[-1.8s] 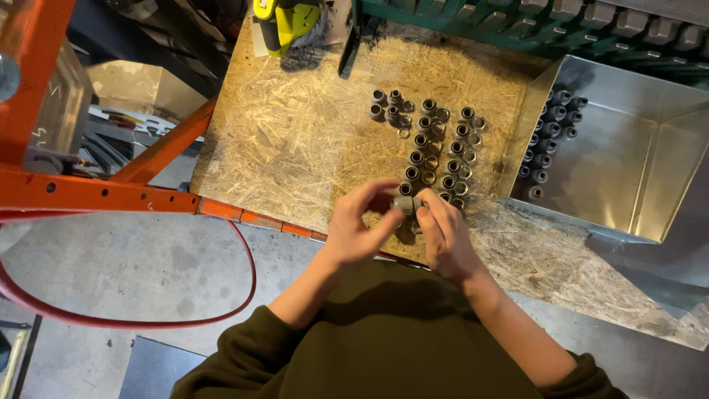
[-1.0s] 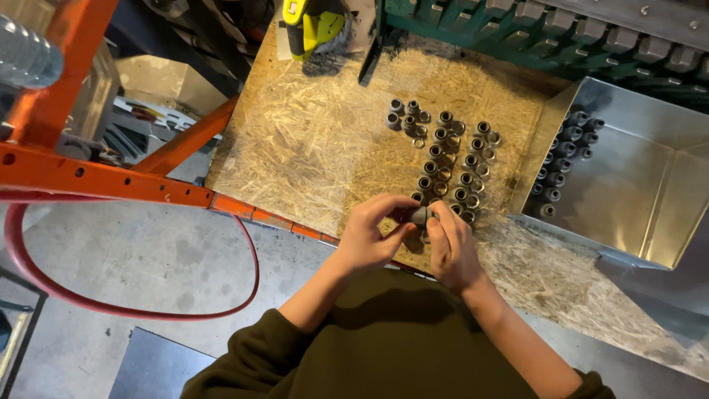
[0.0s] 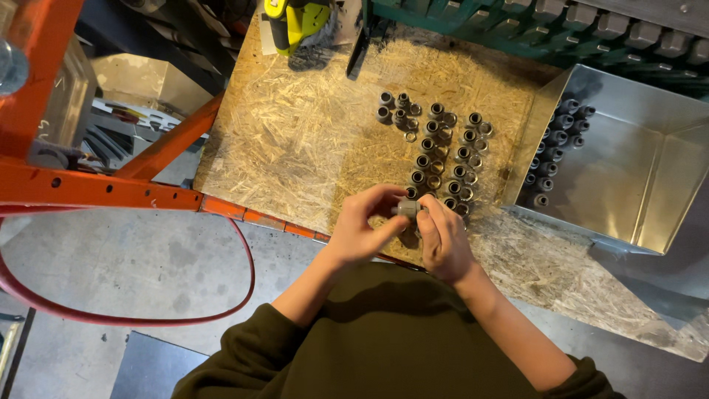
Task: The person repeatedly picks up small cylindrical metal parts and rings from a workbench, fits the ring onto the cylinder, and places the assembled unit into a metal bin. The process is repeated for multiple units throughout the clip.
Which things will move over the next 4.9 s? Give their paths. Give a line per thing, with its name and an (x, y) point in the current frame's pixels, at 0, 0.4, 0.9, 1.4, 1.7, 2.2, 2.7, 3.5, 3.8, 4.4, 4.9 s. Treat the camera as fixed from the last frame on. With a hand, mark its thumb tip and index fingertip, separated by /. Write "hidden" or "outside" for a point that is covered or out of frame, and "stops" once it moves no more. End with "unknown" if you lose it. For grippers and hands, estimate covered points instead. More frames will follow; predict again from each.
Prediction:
gray cylindrical fitting: (408, 208) (404, 207) (382, 187) (343, 182) (338, 183) (364, 188) (398, 213) (411, 217) (410, 225) (416, 222) (408, 225)
thin metal ring: (410, 136) (410, 136) (410, 136) (400, 155) (395, 166) (384, 187) (408, 211) (420, 216) (423, 225) (426, 222) (420, 226)
left hand: (416, 226)/(414, 201) (408, 218)/(405, 199) (388, 198)/(384, 176) (344, 184)/(342, 174) (340, 186)/(338, 173) (362, 187)/(362, 183) (395, 196)/(396, 215) (405, 198)/(407, 219) (411, 203)/(410, 227) (415, 210)/(418, 222) (409, 210)/(405, 224)
right hand: (427, 208)/(412, 205) (421, 205)/(408, 205) (401, 185)/(387, 193) (407, 151)/(410, 154) (408, 150)/(411, 154) (381, 194)/(386, 183) (418, 212)/(409, 206) (424, 228)/(424, 212) (422, 232)/(426, 217) (433, 224)/(430, 207) (425, 228)/(421, 217)

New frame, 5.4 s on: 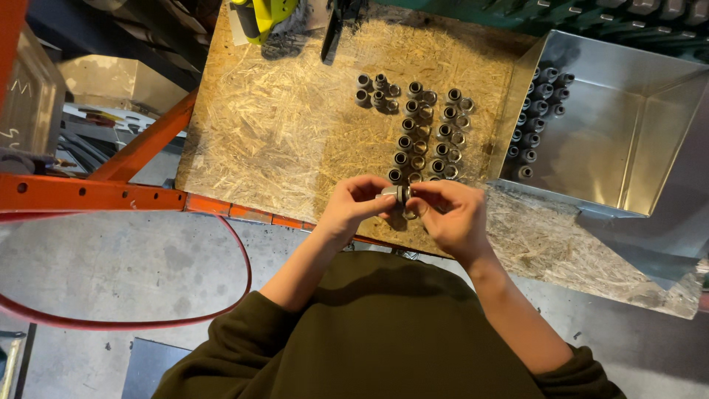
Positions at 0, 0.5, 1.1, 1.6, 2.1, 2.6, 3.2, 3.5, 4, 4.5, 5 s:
gray cylindrical fitting: (393, 196) (390, 196) (393, 202) (391, 199) (393, 197) (396, 200) (398, 203) (398, 202) (401, 203) stops
left hand: (398, 198)/(397, 191) (397, 200)/(391, 197) (404, 217)/(396, 190) (395, 196)/(389, 198) (398, 211)/(393, 184) (401, 212)/(394, 185) (403, 215)/(396, 187) (403, 215)/(398, 186) (406, 217)/(400, 188) stops
right hand: (404, 201)/(408, 188) (400, 206)/(404, 189) (410, 193)/(407, 210) (399, 209)/(403, 189) (407, 195)/(410, 215) (406, 195)/(407, 217) (410, 193)/(411, 214) (419, 192)/(416, 221) (421, 190)/(421, 224) (422, 192)/(419, 223) (418, 199)/(417, 220)

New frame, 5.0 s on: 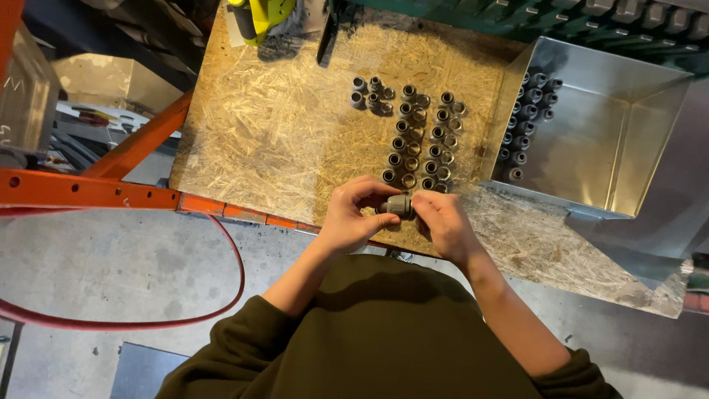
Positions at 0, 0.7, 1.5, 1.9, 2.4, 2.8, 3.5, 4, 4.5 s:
gray cylindrical fitting: (398, 205) (400, 205) (413, 203) (424, 198) (519, 179) (550, 140) (541, 128) stops
gray cylindrical cap: (357, 100) (357, 100) (357, 100) (357, 100) (357, 100) (357, 100) (357, 100) (348, 120) (318, 184)
gray threaded fitting body: (373, 100) (373, 100) (373, 100) (373, 100) (373, 100) (373, 100) (373, 100) (373, 100) (373, 117)
left hand: (403, 219)/(398, 190) (407, 221)/(402, 191) (420, 218)/(414, 188) (430, 217)/(422, 192) (443, 210)/(440, 209) (419, 214)/(422, 209) (360, 145)/(362, 147) (350, 129)/(350, 124) (330, 193)/(315, 181)
right hand: (412, 198)/(411, 220) (416, 193)/(419, 229) (421, 196)/(418, 225) (431, 203)/(427, 196) (481, 193)/(495, 175) (529, 147)/(546, 136) (552, 156)/(568, 143) (399, 140)/(393, 117) (385, 119)/(379, 110)

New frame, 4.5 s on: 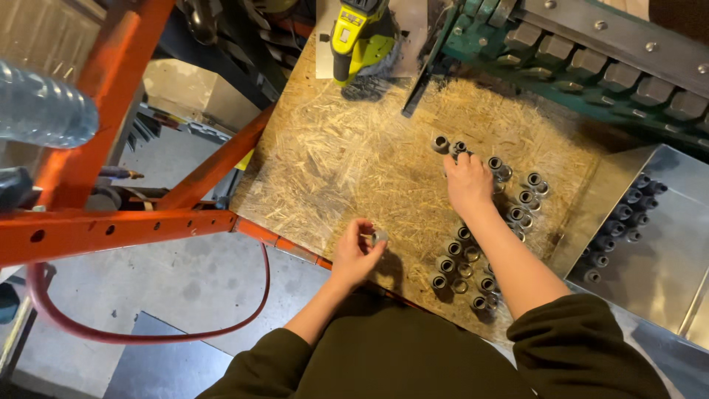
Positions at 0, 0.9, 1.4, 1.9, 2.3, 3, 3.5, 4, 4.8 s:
gray cylindrical cap: (378, 237) (436, 253) (443, 282) (436, 290) (443, 297) (453, 300) (459, 306) stops
gray threaded fitting body: (460, 195) (468, 277) (469, 306) (451, 291) (454, 292) (461, 292) stops
left hand: (384, 243)/(371, 227) (433, 252)/(431, 232) (439, 272)/(435, 257) (432, 271)/(435, 266) (433, 276)/(439, 273) (438, 273)/(443, 273) (449, 290)/(451, 275) (451, 301)/(459, 285) (447, 296)/(461, 283)
right hand: (453, 173)/(450, 163) (455, 275)/(462, 254) (451, 296)/(457, 279) (439, 282)/(445, 265) (444, 279)/(449, 270) (455, 278)/(459, 269) stops

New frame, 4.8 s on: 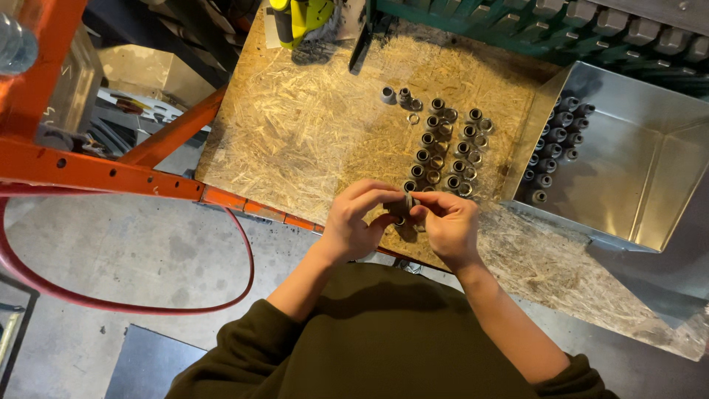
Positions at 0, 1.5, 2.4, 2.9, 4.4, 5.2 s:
gray cylindrical cap: (398, 205) (354, 179) (360, 177) (396, 200) (408, 210) (403, 210)
gray threaded fitting body: (409, 203) (366, 179) (372, 176) (406, 198) (419, 211) (413, 211)
thin metal ring: (413, 119) (413, 121) (387, 166) (405, 182) (424, 212) (417, 212)
left hand: (398, 215)/(405, 195) (358, 187)/(351, 171) (363, 177)/(361, 169) (393, 188)/(395, 203) (420, 225)/(416, 203) (411, 222)/(405, 202)
right hand: (408, 206)/(410, 198) (410, 132)/(416, 138) (387, 177)/(387, 172) (411, 201)/(409, 178) (421, 216)/(427, 215) (416, 213)/(418, 221)

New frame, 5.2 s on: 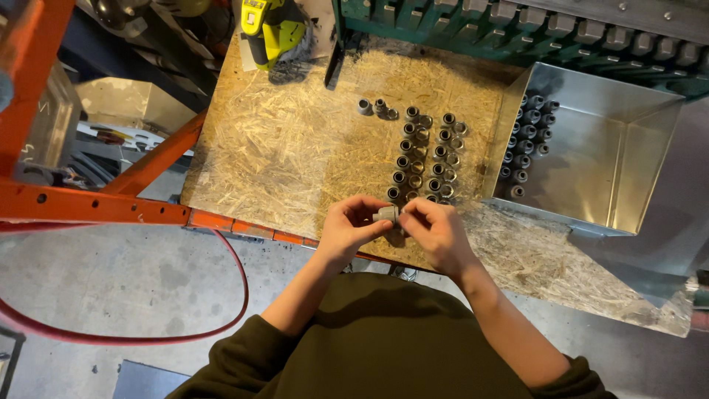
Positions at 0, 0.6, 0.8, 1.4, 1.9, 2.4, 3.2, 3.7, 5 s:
gray cylindrical cap: (387, 215) (385, 213) (385, 214) (385, 219) (385, 222) (388, 224) (387, 222) (387, 223) (532, 170)
left hand: (395, 226)/(388, 207) (392, 225)/(384, 206) (392, 225)/(386, 207) (395, 230)/(387, 211) (395, 234)/(389, 214) (395, 236)/(390, 213) (392, 234)/(385, 210) (393, 234)/(390, 213) (360, 207)/(359, 202)
right hand: (399, 217)/(401, 225) (406, 202)/(406, 233) (397, 216)/(398, 217) (404, 213)/(404, 237) (396, 222)/(401, 229) (399, 209)/(407, 251) (394, 210)/(398, 241) (397, 209)/(399, 236) (519, 176)/(534, 169)

